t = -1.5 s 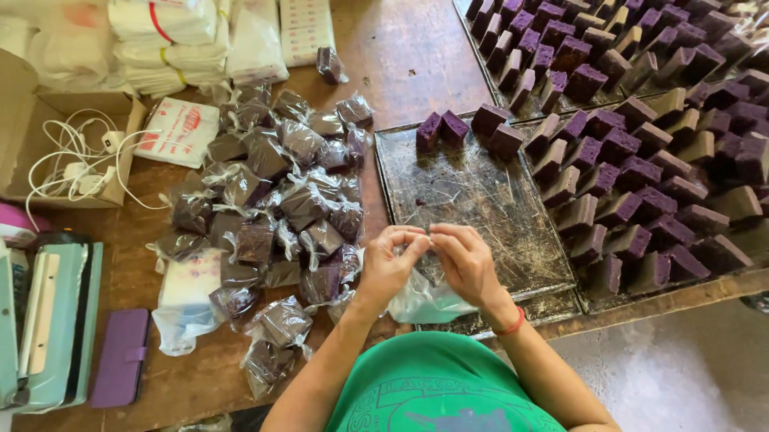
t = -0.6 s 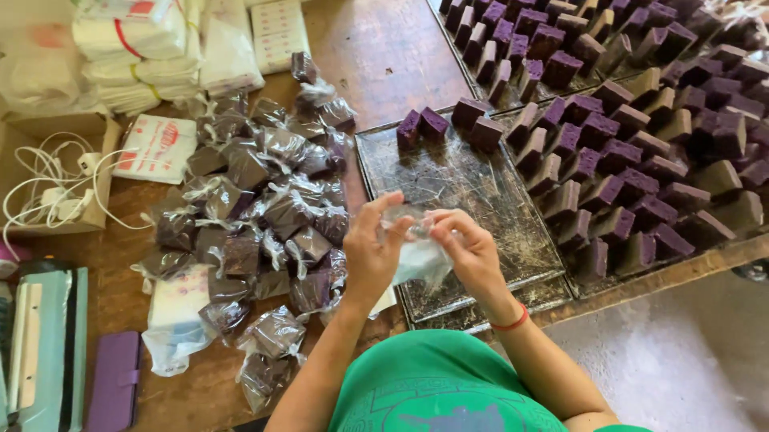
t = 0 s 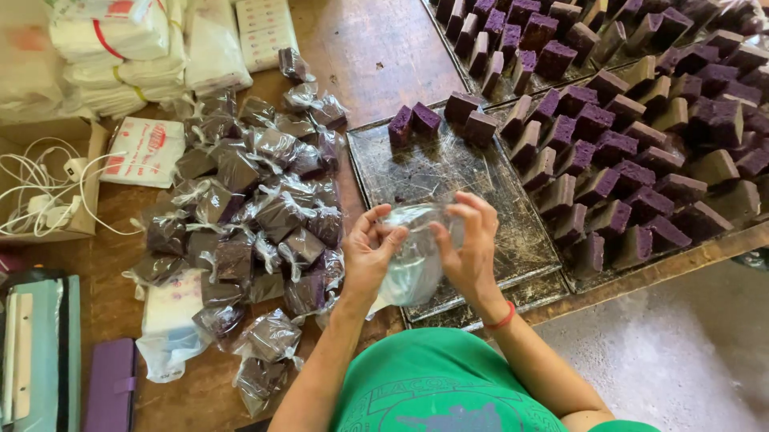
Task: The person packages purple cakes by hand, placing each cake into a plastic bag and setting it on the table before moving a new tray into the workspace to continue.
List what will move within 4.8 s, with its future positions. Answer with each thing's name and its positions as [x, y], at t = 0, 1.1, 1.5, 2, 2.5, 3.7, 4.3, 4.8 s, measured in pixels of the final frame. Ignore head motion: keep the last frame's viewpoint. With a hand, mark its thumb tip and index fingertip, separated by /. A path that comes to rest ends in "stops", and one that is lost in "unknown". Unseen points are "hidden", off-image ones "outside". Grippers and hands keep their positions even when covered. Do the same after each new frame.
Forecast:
purple cake slice with brown crust: [478, 128] [478, 128] [457, 134] [408, 203] [408, 228] [415, 262] [405, 270] [396, 279]
clear plastic bag: [415, 246] [410, 227] [390, 204] [401, 222] [407, 224] [407, 258] [401, 268] [400, 276]
left hand: [405, 233]/[394, 210] [394, 244]/[398, 223] [391, 218]/[380, 200] [399, 218]/[398, 181] [391, 227]/[387, 203] [405, 255]/[401, 252] [393, 246]/[394, 247] [400, 252]/[401, 253]
right hand: [430, 226]/[445, 210] [451, 165]/[463, 139] [465, 136]/[471, 127] [411, 220]/[409, 201] [429, 226]/[434, 221] [411, 240]/[409, 239] [404, 249]/[406, 240] [411, 255]/[407, 248]

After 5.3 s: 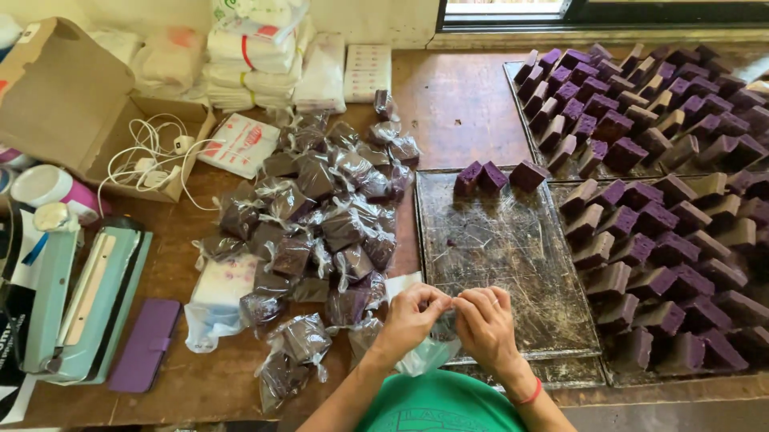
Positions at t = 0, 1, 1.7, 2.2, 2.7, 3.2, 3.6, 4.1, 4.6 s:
purple cake slice with brown crust: [527, 176] [527, 176] [527, 176] [527, 176] [527, 176] [527, 176] [527, 176] [536, 182] [471, 257]
clear plastic bag: hidden [458, 296] [457, 304] [460, 308] [463, 298] [470, 271] [452, 266] [460, 254] [462, 273]
left hand: [446, 299]/[446, 301] [454, 257]/[456, 242] [451, 272]/[455, 269] [460, 290]/[462, 292] [441, 263]/[446, 270] [454, 285]/[463, 264] [436, 280]/[440, 258] [444, 259]/[445, 238] [461, 261]/[461, 228]
right hand: [457, 309]/[455, 299] [471, 271]/[463, 274] [473, 271]/[490, 255] [473, 275]/[486, 264] [483, 273]/[487, 271] [465, 275]/[476, 255] [493, 206]/[504, 185] [541, 190]/[548, 188] [476, 275]/[484, 261]

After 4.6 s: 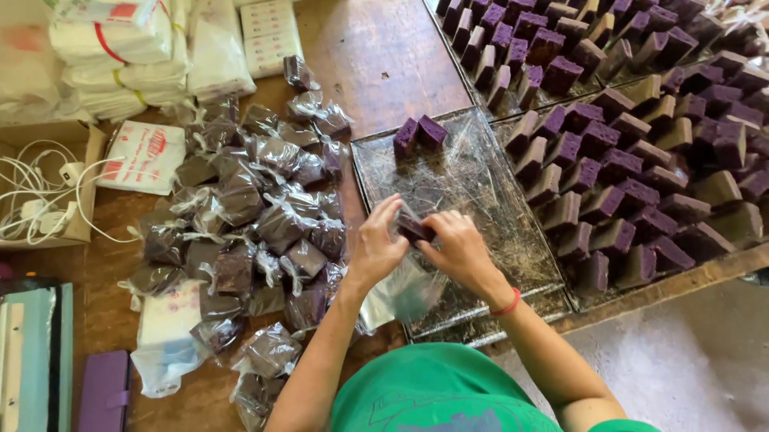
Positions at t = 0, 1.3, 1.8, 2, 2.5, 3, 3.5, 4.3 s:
purple cake slice with brown crust: [412, 227] [408, 267] [415, 278] [405, 279] [380, 289] hidden hidden hidden
clear plastic bag: [406, 246] [405, 260] [413, 270] [406, 272] [384, 278] hidden hidden hidden
clear plastic bag: hidden hidden hidden hidden hidden [356, 278] [396, 268] [399, 277]
left hand: [403, 234]/[396, 198] [382, 238]/[381, 237] [404, 255]/[401, 252] [395, 253]/[396, 247] [375, 250]/[378, 251] [349, 242]/[341, 240] [379, 240]/[374, 225] [366, 244]/[369, 231]
right hand: [421, 244]/[426, 228] [427, 248]/[426, 246] [405, 241]/[401, 241] [405, 246]/[403, 244] [396, 263]/[395, 259] [361, 299]/[359, 262] [412, 248]/[402, 252] [413, 248]/[414, 249]

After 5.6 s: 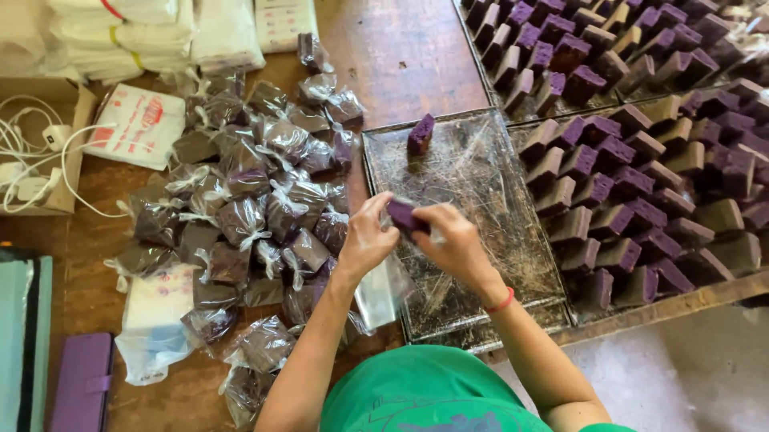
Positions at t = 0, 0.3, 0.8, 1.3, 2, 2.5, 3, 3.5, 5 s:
purple cake slice: [406, 217] [396, 231] [408, 244] [402, 247] [418, 239] [420, 240] [401, 257] [401, 265] [396, 283]
clear plastic bag: [390, 246] [389, 243] [403, 242] [399, 236] [430, 230] [419, 228] [397, 242] [395, 256] [396, 277]
left hand: [389, 226]/[387, 193] [380, 242]/[379, 198] [393, 265]/[404, 219] [382, 261]/[392, 223] [392, 241]/[393, 230] [400, 260]/[375, 226] [387, 245]/[389, 237] [374, 242]/[378, 242] [394, 266]/[397, 266]
right hand: [418, 233]/[418, 212] [403, 248]/[404, 227] [411, 247]/[400, 227] [424, 264]/[432, 255] [425, 252]/[426, 232] [410, 257]/[413, 234] [426, 258]/[431, 254] [429, 248]/[426, 246] [408, 282]/[410, 277]

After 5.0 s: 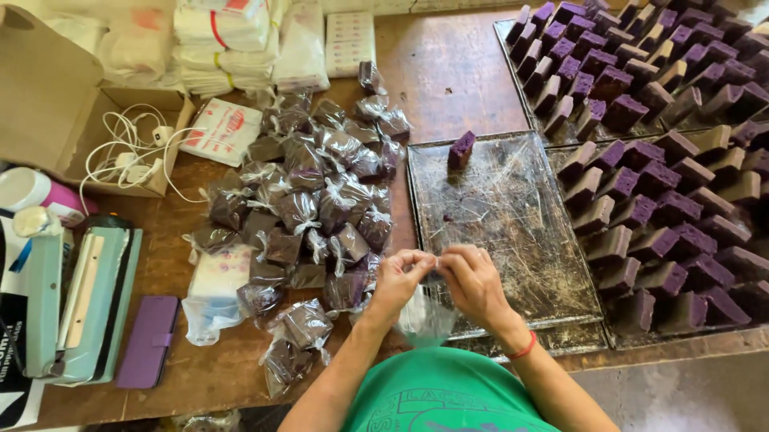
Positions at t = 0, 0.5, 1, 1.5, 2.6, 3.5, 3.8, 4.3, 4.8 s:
purple cake slice: [430, 282] [383, 164] [412, 144] [442, 125] stops
purple cake slice: [460, 151] [460, 151] [460, 151] [460, 151] [460, 151] [460, 151] [480, 142] [448, 203] [453, 235]
clear plastic bag: [430, 280] [383, 164] [412, 144] [443, 123] stops
clear plastic bag: hidden [405, 216] [452, 275] [459, 272] [456, 291] [429, 254] [426, 249] [432, 248] [442, 265]
left hand: [429, 260]/[432, 261] [371, 177]/[356, 160] [449, 239]/[446, 232] [447, 258]/[448, 252] [442, 261]/[442, 236] [406, 272]/[414, 261] [403, 267]/[415, 252] [435, 240]/[431, 209] [438, 259]/[440, 218]
right hand: [442, 267]/[444, 261] [439, 270]/[444, 240] [456, 257]/[453, 257] [475, 247]/[478, 245] [464, 260]/[468, 258] [446, 181]/[470, 165] [461, 153]/[497, 140] [453, 231]/[457, 203] [444, 255]/[447, 238]

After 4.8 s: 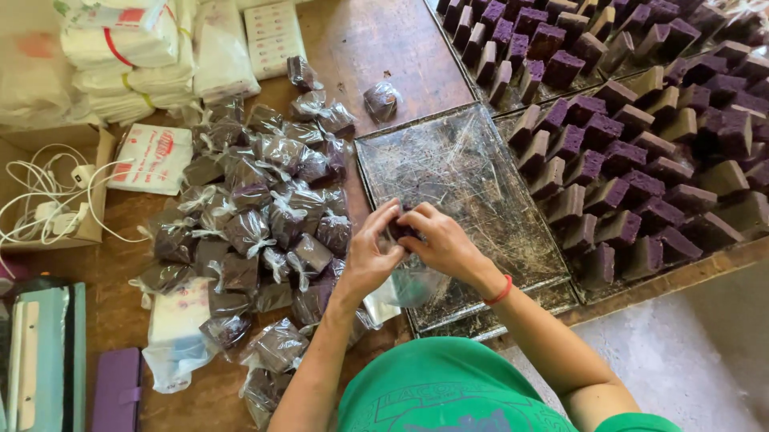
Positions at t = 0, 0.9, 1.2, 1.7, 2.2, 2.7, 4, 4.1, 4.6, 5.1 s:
purple cake slice: [400, 228] [409, 240] [384, 217] [400, 275] [403, 292] hidden hidden hidden hidden hidden
clear plastic bag: [402, 252] [406, 241] [383, 220] [397, 268] [402, 280] hidden hidden hidden hidden hidden
scratched metal baking tray: [457, 210] [457, 210] [457, 210] [457, 210] [457, 210] [457, 210] [467, 216] [463, 220] [476, 237] [445, 244]
metal tray full of cakes: [607, 190] [607, 190] [607, 190] [607, 190] [607, 190] [607, 190] [602, 191] [601, 188] [622, 188] [593, 226]
left hand: [397, 246]/[393, 204] [376, 249]/[381, 254] [372, 231]/[377, 233] [398, 262]/[400, 254] [397, 260]/[393, 261] [315, 240]/[313, 233] [482, 354]/[489, 314] [466, 346]/[477, 327] [421, 254]/[396, 237] [396, 244]/[382, 236]
right hand: [403, 242]/[403, 223] [430, 240]/[424, 248] [399, 255]/[398, 250] [409, 253]/[407, 253] [411, 276]/[407, 269] [427, 304]/[428, 292] [606, 299]/[601, 299] [606, 294]/[604, 296] [610, 289]/[609, 287] [551, 320]/[548, 318]

